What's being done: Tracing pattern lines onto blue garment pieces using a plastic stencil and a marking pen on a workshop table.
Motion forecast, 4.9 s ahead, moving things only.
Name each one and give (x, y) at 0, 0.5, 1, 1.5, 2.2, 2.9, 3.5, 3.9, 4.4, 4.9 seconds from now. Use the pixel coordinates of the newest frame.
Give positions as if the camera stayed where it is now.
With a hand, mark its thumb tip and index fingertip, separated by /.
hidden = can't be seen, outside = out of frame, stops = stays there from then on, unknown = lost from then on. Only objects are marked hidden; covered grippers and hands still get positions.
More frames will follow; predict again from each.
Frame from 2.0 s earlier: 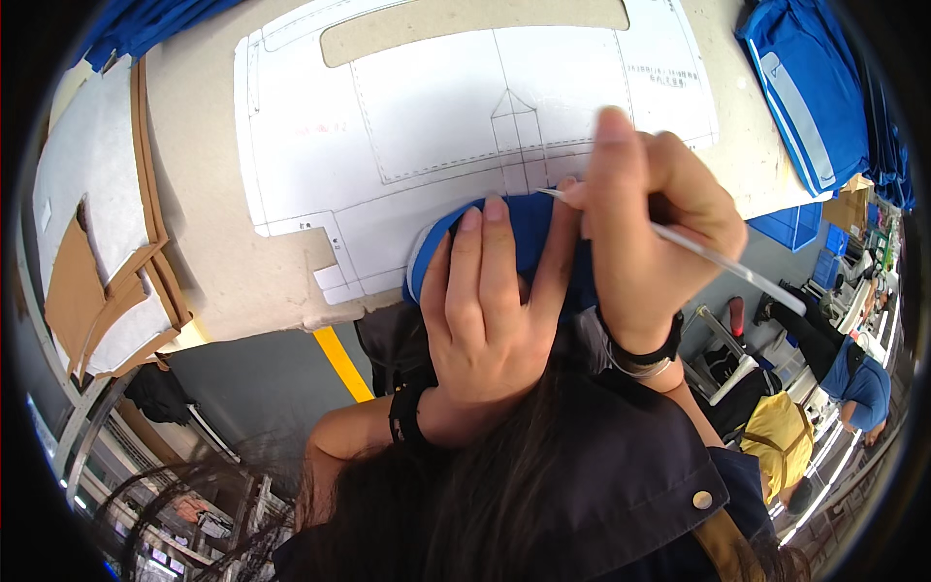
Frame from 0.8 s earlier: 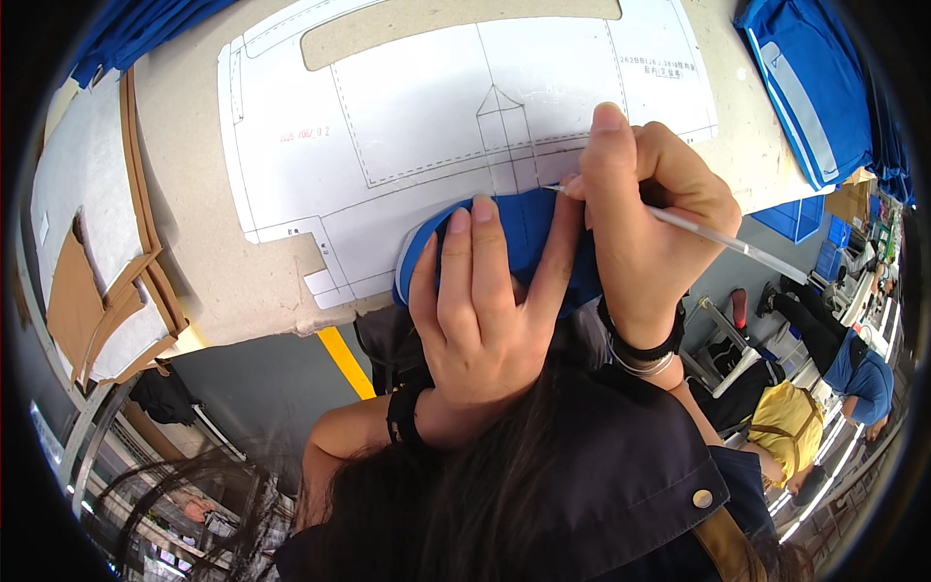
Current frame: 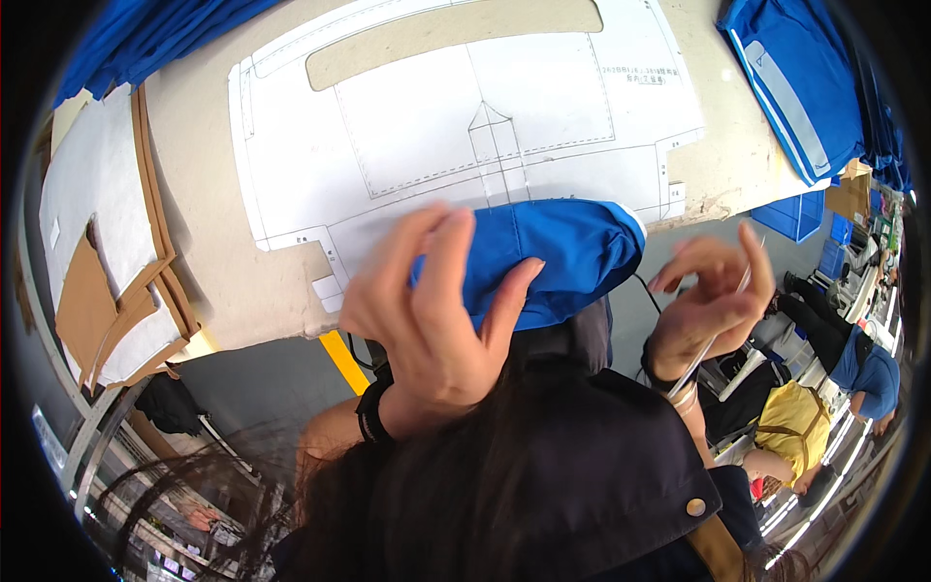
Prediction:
thin white marking pen: (716, 332) (617, 332) (716, 419) (733, 402) (765, 429) (793, 455) (680, 330) (650, 297) (611, 260) (596, 239)
blue garment piece with grey stripe: (545, 262) (555, 271) (719, 308) (698, 328) (732, 286) (743, 357) (554, 359) (538, 315) (532, 285) (538, 291)
left hand: (524, 262)/(450, 202) (526, 272)/(417, 193) (700, 369)/(756, 373) (643, 345)/(685, 342) (586, 312)/(653, 210) (674, 330)/(721, 338) (460, 297)/(459, 286) (475, 251)/(450, 256) (465, 216)/(458, 201) (483, 271)/(495, 217)
right hand: (754, 303)/(729, 231) (566, 291)/(583, 265) (711, 362)/(737, 358) (710, 343)/(738, 342) (816, 327)/(832, 312) (773, 400)/(801, 373) (592, 249)/(586, 219) (554, 246)/(563, 222) (535, 217)/(558, 203) (544, 215)/(553, 188)

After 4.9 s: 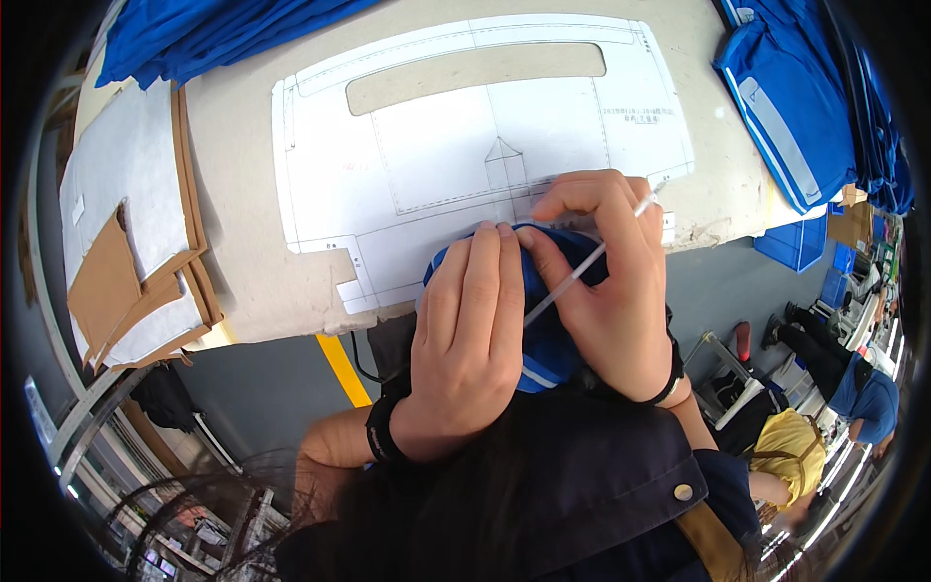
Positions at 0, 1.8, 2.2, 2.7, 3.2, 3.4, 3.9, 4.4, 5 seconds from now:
thin white marking pen: (589, 260) (676, 247) (635, 257) (632, 242) (631, 241) (632, 240) (630, 241) (649, 250) (653, 242)
blue garment piece with grey stripe: (535, 306) (531, 283) (523, 266) (524, 267) (524, 267) (523, 267) (522, 268) (519, 264) hidden
left hand: (487, 287)/(500, 238) (507, 289)/(547, 234) (518, 282)/(543, 240) (519, 275)/(539, 245) unknown
right hand: (544, 238)/(552, 214) (716, 194)/(634, 173) (537, 162)/(566, 236) (538, 164)/(557, 224) (537, 162)/(553, 222) (539, 161)/(553, 220) (536, 161)/(548, 218) (611, 145)/(590, 223) (589, 154)/(585, 223)

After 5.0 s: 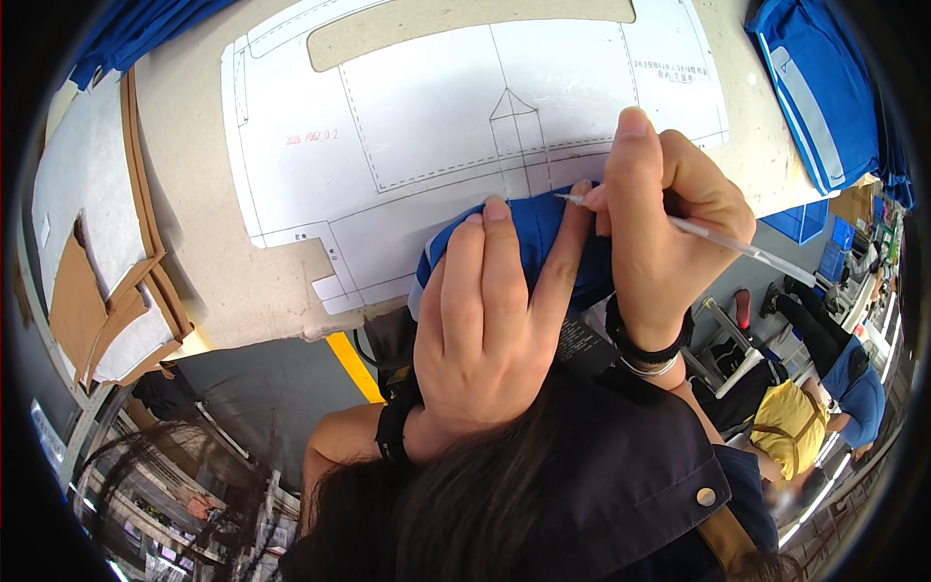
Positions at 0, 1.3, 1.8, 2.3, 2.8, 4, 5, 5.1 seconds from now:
thin white marking pen: (692, 228) (686, 230) (702, 240) (740, 258) (710, 305) (879, 287) (795, 11) (796, 98)
blue garment piece with grey stripe: hidden (535, 249) (530, 247) (569, 302) (490, 191) (799, 463) hidden hidden
right hand: (618, 117)/(609, 199) (602, 123)/(609, 198) (697, 113)/(626, 158) (745, 163)/(713, 152) (638, 288)/(690, 220) (870, 194)/(883, 192) (744, 23)/outside (768, 86)/(794, 58)

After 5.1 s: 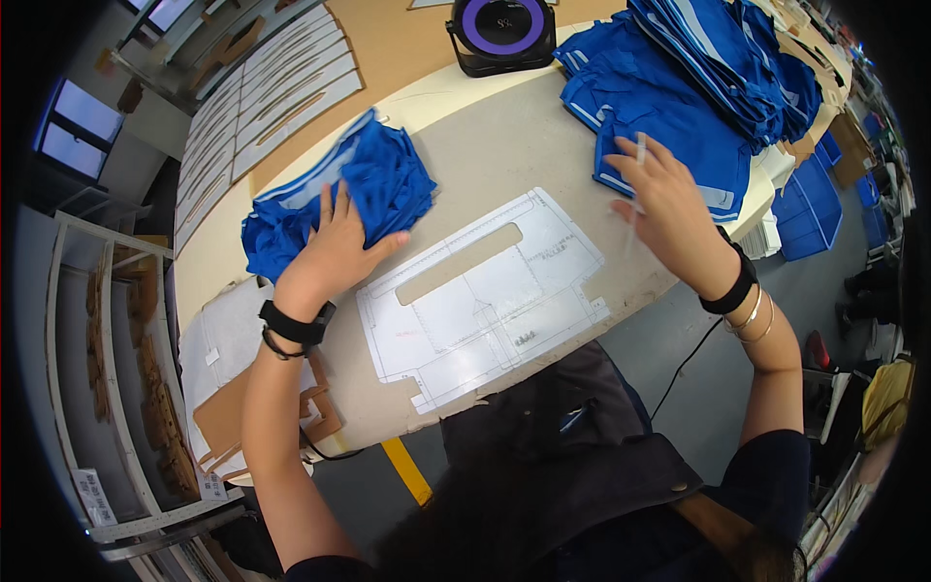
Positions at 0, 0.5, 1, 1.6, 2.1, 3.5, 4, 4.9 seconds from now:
thin white marking pen: (637, 192) (686, 221) (677, 397) (695, 346) (636, 333) (587, 364) (579, 344) (561, 333)
blue garment piece with grey stripe: (346, 182) (295, 263) stops
blue garment piece with grey stripe: (684, 145) (679, 152) (563, 332) (562, 317) (548, 330) (533, 403) (527, 389) (533, 373)
left hand: (403, 237)/(352, 180) (473, 273)/(424, 185) (592, 390)/(545, 290) (449, 353)/(474, 307) (496, 378)/(501, 325) (487, 371)/(480, 377) (483, 375)/(474, 379) (517, 381)/(509, 348)
right hand: (620, 203)/(618, 172) (678, 207)/(672, 196) (633, 377)/(624, 366) (666, 310)/(669, 280) (595, 315)/(579, 278) (534, 349)/(538, 333) (526, 354)/(531, 339) (526, 337)/(529, 318)

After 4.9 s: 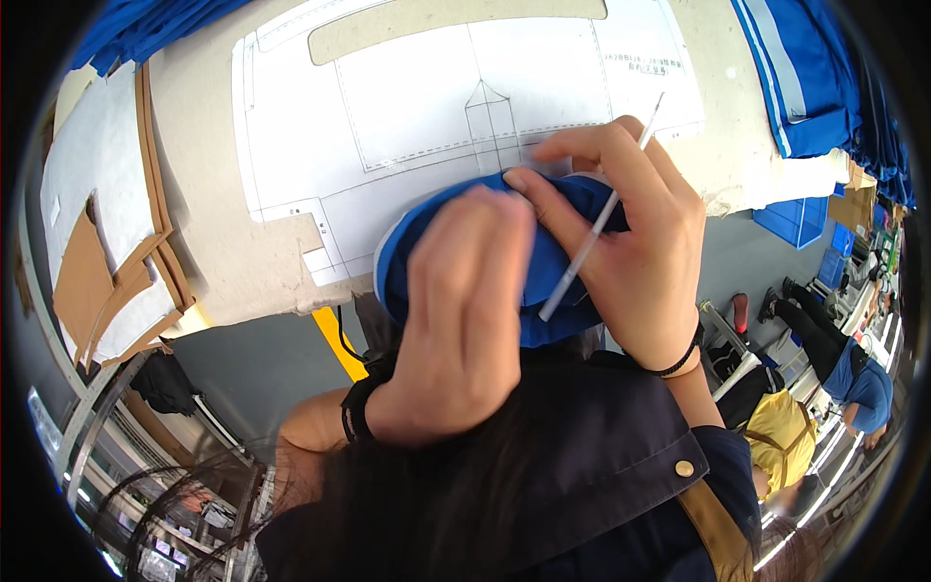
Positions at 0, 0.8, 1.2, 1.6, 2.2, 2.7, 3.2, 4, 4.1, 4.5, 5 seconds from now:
thin white marking pen: (607, 211) (618, 201) (632, 206) (699, 241) (636, 182) (638, 180) (638, 179) (666, 182) (666, 182) (663, 181) (657, 178)
blue garment piece with grey stripe: (535, 262) (506, 243) (513, 241) (510, 243) (501, 227) stops
left hand: (501, 267)/(516, 212) (500, 243)/(518, 194) (501, 237)/(525, 189) (461, 246)/(525, 184) (469, 246)/(526, 196) (463, 245)/(534, 194) unknown
right hand: (536, 188)/(559, 159) (560, 171)/(563, 145) (574, 161)/(576, 145) (846, 303)/(663, 144) (517, 93)/(545, 165) (522, 95)/(547, 160) (521, 94)/(543, 158) (599, 77)/(591, 152) (583, 85)/(588, 160) (570, 86)/(579, 157) (572, 83)/(574, 152)

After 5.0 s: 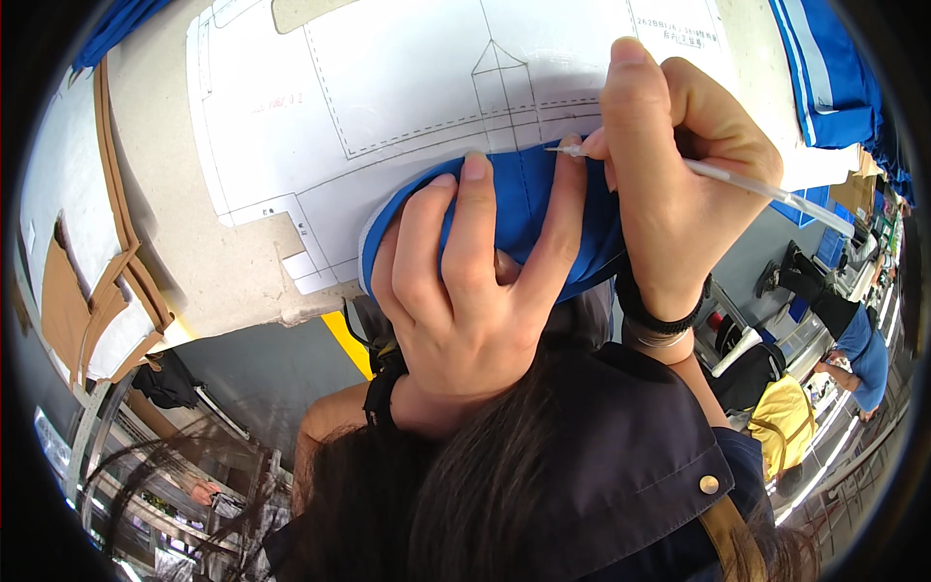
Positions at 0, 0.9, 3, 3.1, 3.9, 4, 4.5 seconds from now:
thin white marking pen: (707, 170) (776, 218) (780, 412) (779, 412) (812, 307) (794, 276) (715, 304)
blue garment piece with grey stripe: (516, 215) (556, 244) (764, 293) (766, 293) (660, 373) (636, 356) (574, 363)
left hand: (484, 252)/(543, 170) (477, 205)/(432, 132) (617, 303)/(669, 267) (637, 301)/(699, 280) (582, 215)/(616, 173) (543, 180)/(552, 156) (476, 258)/(467, 258)
right hand: (610, 47)/(606, 130) (796, 96)/(735, 67) (800, 342)/(816, 357) (795, 339)/(813, 354) (761, 217)/(764, 179) (720, 202)/(717, 155) (624, 244)/(628, 215)

